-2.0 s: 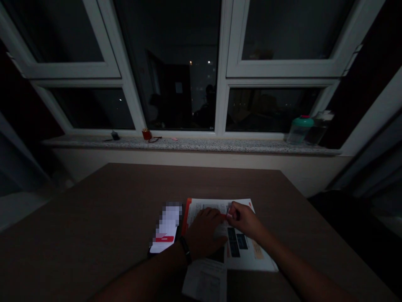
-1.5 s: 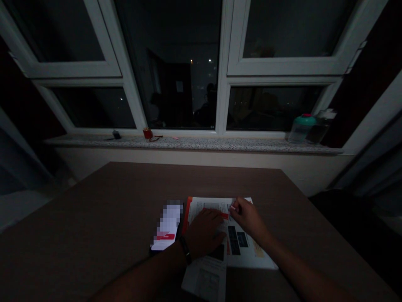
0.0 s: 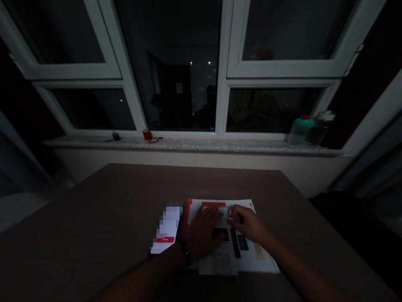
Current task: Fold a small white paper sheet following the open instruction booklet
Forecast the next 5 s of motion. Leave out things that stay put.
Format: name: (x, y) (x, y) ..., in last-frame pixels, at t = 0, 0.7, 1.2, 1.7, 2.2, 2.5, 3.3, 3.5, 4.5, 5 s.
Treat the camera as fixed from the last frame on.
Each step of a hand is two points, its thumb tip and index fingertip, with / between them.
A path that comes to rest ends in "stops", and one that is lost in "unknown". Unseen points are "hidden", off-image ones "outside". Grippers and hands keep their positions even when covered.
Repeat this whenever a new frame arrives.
white printed sheet with orange border: (219, 242) (223, 236) (223, 235) (228, 234) (229, 234) (228, 235) (228, 235) (225, 232) (220, 235) (226, 229)
small pink paper cutter: (231, 217) (231, 216) (231, 217) (231, 217) (235, 209) (242, 201) (245, 200) (244, 202) (239, 209) (246, 200)
left hand: (223, 237)/(225, 215) (212, 223)/(214, 204) (206, 224)/(214, 205) (214, 216)/(212, 204) (223, 224)/(225, 206) (225, 230)/(226, 207) (222, 234)/(225, 217) (214, 228)/(223, 215) (214, 229)/(224, 224) (222, 238)/(226, 226)
right hand: (230, 220)/(234, 222) (232, 218)/(233, 218) (232, 218)/(233, 219) (232, 218)/(234, 219) (235, 209)/(236, 211) (242, 202)/(243, 204) (244, 202)/(246, 203) (243, 203)/(244, 206) (240, 205)/(242, 208) (247, 198)/(249, 204)

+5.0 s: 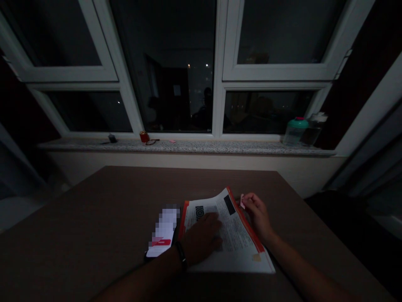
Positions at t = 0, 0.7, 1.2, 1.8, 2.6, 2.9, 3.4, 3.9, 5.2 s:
white printed sheet with orange border: (224, 231) (226, 228) (221, 223) (223, 229) (227, 239) (226, 234) (220, 228) (226, 232) (226, 232)
small pink paper cutter: (242, 201) (243, 202) (241, 204) (237, 206) (228, 212) (242, 202) (243, 204) (235, 205) (230, 214)
left hand: (219, 240)/(224, 227) (216, 235)/(220, 219) (216, 232)/(217, 217) (218, 234)/(218, 215) (215, 222)/(215, 203) (216, 229)/(212, 200) (210, 227)/(213, 213) (218, 230)/(221, 217) (216, 232)/(216, 212)
right hand: (244, 199)/(245, 205) (242, 198)/(243, 202) (242, 202)/(244, 207) (237, 204)/(240, 207) (230, 213)/(231, 210) (239, 202)/(242, 201) (243, 203)/(245, 204) (236, 205)/(237, 207) (231, 219)/(229, 215)

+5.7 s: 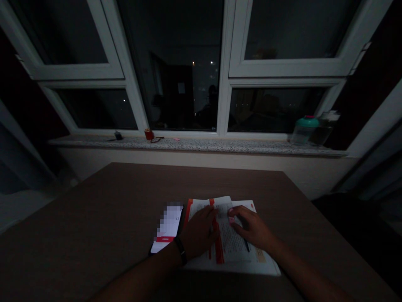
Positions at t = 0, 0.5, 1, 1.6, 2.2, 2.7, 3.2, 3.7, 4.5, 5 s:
small pink paper cutter: (231, 217) (231, 218) (230, 218) (247, 212) (245, 215) stops
left hand: (216, 232)/(220, 211) (217, 228)/(221, 210) (219, 237)/(220, 212) (219, 237)/(220, 212) (217, 237)/(219, 212) (216, 236)/(220, 213) (216, 237)/(221, 215) (218, 243)/(218, 210) (219, 245)/(218, 211) (217, 247)/(219, 213)
right hand: (234, 222)/(230, 218) (234, 223)/(229, 218) (232, 224)/(228, 217) (240, 213)/(241, 210) (237, 220)/(240, 219) (237, 221)/(236, 218) stops

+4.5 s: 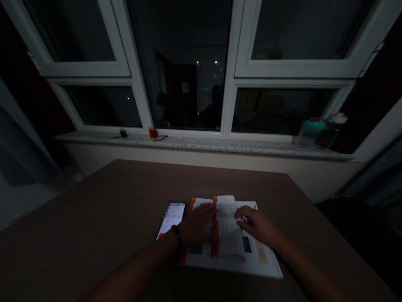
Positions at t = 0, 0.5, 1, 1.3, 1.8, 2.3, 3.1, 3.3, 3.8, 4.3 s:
left hand: (220, 245)/(220, 210) (218, 246)/(220, 213) (218, 247)/(221, 213) (217, 245)/(220, 213) (217, 246)/(220, 213) (218, 245)/(221, 213) (216, 245)/(220, 213) (216, 244)/(220, 212) (216, 250)/(220, 212) (213, 230)/(219, 215)
right hand: (239, 223)/(236, 220) (239, 223)/(236, 220) (239, 225)/(236, 220) (240, 229)/(236, 219) (243, 237)/(235, 219) (240, 232)/(242, 224) (239, 232)/(237, 212) (239, 232)/(236, 211) (243, 239)/(237, 210) (236, 233)/(233, 211)

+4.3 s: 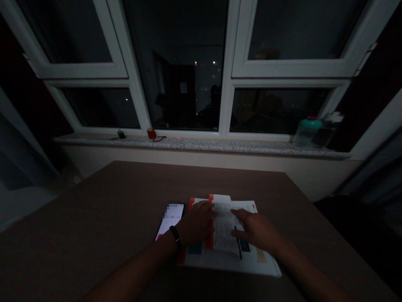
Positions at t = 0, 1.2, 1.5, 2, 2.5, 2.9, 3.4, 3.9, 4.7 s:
small pink paper cutter: hidden (234, 212) (233, 215) (233, 216) (232, 221) (231, 217) (231, 219) (231, 228) (230, 223)
left hand: (212, 230)/(219, 216) (221, 243)/(229, 224) (219, 238)/(228, 224) stops
right hand: (235, 232)/(232, 211) (231, 216)/(230, 211) (233, 219)/(231, 213) (231, 217)/(233, 217) (229, 226)/(234, 224) (230, 221)/(234, 221) (230, 224)/(234, 223) (230, 236)/(233, 233) (231, 229)/(233, 226)

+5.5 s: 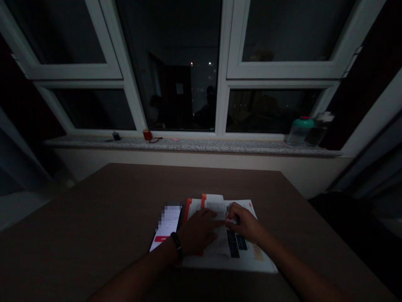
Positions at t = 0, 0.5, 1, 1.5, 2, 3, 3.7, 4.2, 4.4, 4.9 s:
left hand: (216, 237)/(226, 223) (216, 237)/(225, 224) (216, 238)/(225, 224) (216, 238)/(226, 224) (215, 238)/(225, 224) (216, 237)/(224, 225) (217, 237)/(224, 225) (214, 232)/(221, 218) stops
right hand: (229, 224)/(232, 221) (230, 212)/(234, 213) (231, 214)/(232, 214) (229, 218)/(228, 219) (229, 220)/(228, 221) (229, 218)/(227, 219) (230, 219)/(228, 220) (228, 218)/(231, 219) (227, 222)/(231, 221) (229, 234)/(233, 230)

